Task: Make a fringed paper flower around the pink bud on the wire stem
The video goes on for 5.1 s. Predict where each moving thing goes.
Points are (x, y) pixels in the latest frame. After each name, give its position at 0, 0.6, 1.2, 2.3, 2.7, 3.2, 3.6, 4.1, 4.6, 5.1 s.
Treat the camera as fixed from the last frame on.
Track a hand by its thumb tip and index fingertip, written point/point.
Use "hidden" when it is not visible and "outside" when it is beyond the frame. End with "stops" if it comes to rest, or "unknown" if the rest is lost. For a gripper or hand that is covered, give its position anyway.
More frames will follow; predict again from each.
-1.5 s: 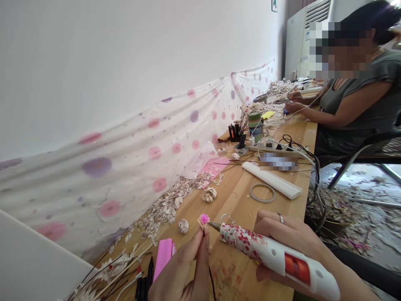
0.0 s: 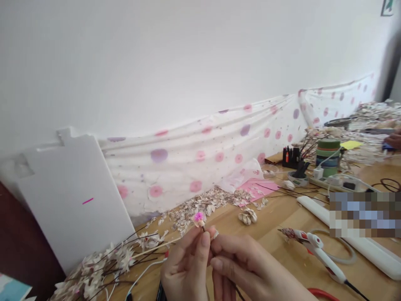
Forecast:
wire stem with pink bud: (204, 230) (203, 239) (206, 243) (204, 232) (207, 229) (207, 244) stops
left hand: (206, 231)/(196, 230) (186, 225)/(195, 231) (187, 226)/(195, 231) (189, 225)/(195, 223) (194, 224)/(197, 218) (192, 223)/(195, 223) (193, 225)/(196, 226) (195, 222)/(195, 221) (195, 221)/(195, 219) (188, 223)/(185, 213)
right hand: (204, 262)/(207, 279) (205, 258)/(212, 281) (207, 255)/(215, 276) (204, 241)/(218, 267) (207, 237)/(217, 261) (206, 250)/(212, 271) (205, 255)/(216, 274) (204, 251)/(216, 271) stops

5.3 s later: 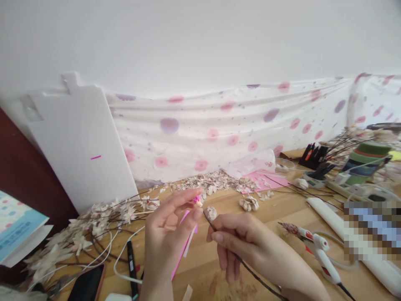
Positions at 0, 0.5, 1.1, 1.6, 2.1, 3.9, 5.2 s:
wire stem with pink bud: (212, 226) (213, 231) (245, 220) outside outside outside outside
small beige paper strip: (187, 293) (187, 293) (187, 293) (187, 293) hidden outside outside
left hand: (201, 202)/(197, 193) (172, 192)/(172, 190) (158, 226)/(162, 219) outside outside outside outside
right hand: (208, 231)/(216, 251) (209, 236)/(215, 252) (240, 241)/(238, 253) outside outside outside outside

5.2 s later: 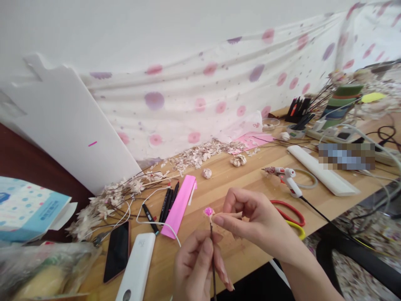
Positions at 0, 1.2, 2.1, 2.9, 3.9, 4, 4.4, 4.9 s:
wire stem with pink bud: (212, 237) (222, 243) (224, 244) (217, 236) (208, 233) (208, 231) (204, 246) (204, 246)
small beige paper strip: (228, 216) (235, 222) (235, 225) (247, 208) (237, 211) stops
left hand: (212, 237)/(219, 239) (217, 250)/(231, 257) (220, 248)/(235, 260) (218, 238)/(221, 237) (209, 235)/(215, 236) (206, 233)/(215, 231) (184, 233)/(194, 224) (156, 241)/(159, 241)
right hand: (208, 228)/(229, 224) (219, 227)/(236, 227) (223, 230)/(234, 230) (245, 206)/(246, 219) (214, 247)/(216, 267) (214, 245)/(214, 259) (208, 253)/(215, 274) (211, 253)/(220, 270)

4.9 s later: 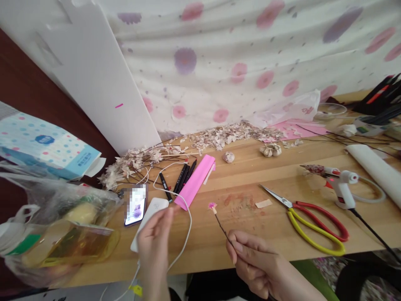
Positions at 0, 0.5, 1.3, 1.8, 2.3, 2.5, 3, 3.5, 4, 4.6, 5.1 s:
wire stem with pink bud: (222, 229) (216, 227) (216, 227) (217, 228) (217, 227) (216, 227) (216, 225) (213, 225) (212, 224) (210, 225) (207, 228)
left hand: (172, 209)/(173, 209) (148, 216)/(129, 214) (150, 208)/(131, 199) (151, 207)/(130, 198) (148, 210)/(125, 204) (149, 210)/(126, 204) (121, 220)/(108, 211) (128, 213)/(110, 200) (133, 209)/(118, 194) (141, 227)/(121, 217) (147, 230)/(143, 222)
right hand: (232, 240)/(236, 257) (225, 239)/(229, 255) (226, 241)/(231, 256) (228, 240)/(232, 258) (225, 239)/(231, 256) (226, 239)/(230, 255) (226, 238)/(230, 254) (223, 237)/(227, 254) (222, 236)/(225, 253) (218, 235)/(223, 252) (214, 237)/(219, 254)

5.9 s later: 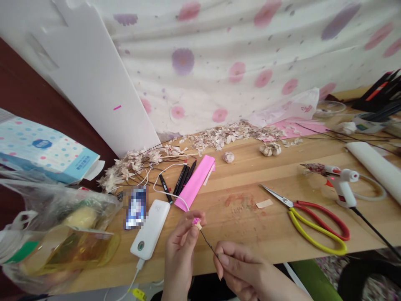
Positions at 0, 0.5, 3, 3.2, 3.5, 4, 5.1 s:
wire stem with pink bud: (209, 243) (206, 243) (202, 254) (205, 250) (210, 234) stops
left hand: (197, 223)/(202, 219) (194, 225)/(197, 225) (181, 229)/(189, 236) (183, 228)/(191, 231) (139, 225)/(138, 224) (147, 221)/(126, 221) (146, 195)/(126, 190)

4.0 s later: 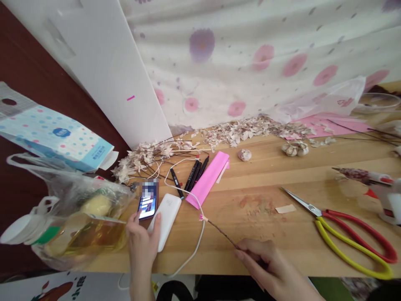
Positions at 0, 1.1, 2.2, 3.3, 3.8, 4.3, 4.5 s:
left hand: (159, 215)/(138, 213) (157, 188)/(138, 182) (143, 219)/(137, 218) (155, 209)/(136, 207) (153, 213)/(133, 209) (158, 201)/(140, 193) (160, 202)/(143, 193)
right hand: (233, 247)/(249, 271) (241, 253)/(254, 276) (237, 246)/(241, 267) (239, 248)/(239, 266) (237, 249)/(237, 267) (234, 250)/(238, 271) (234, 250)/(238, 271)

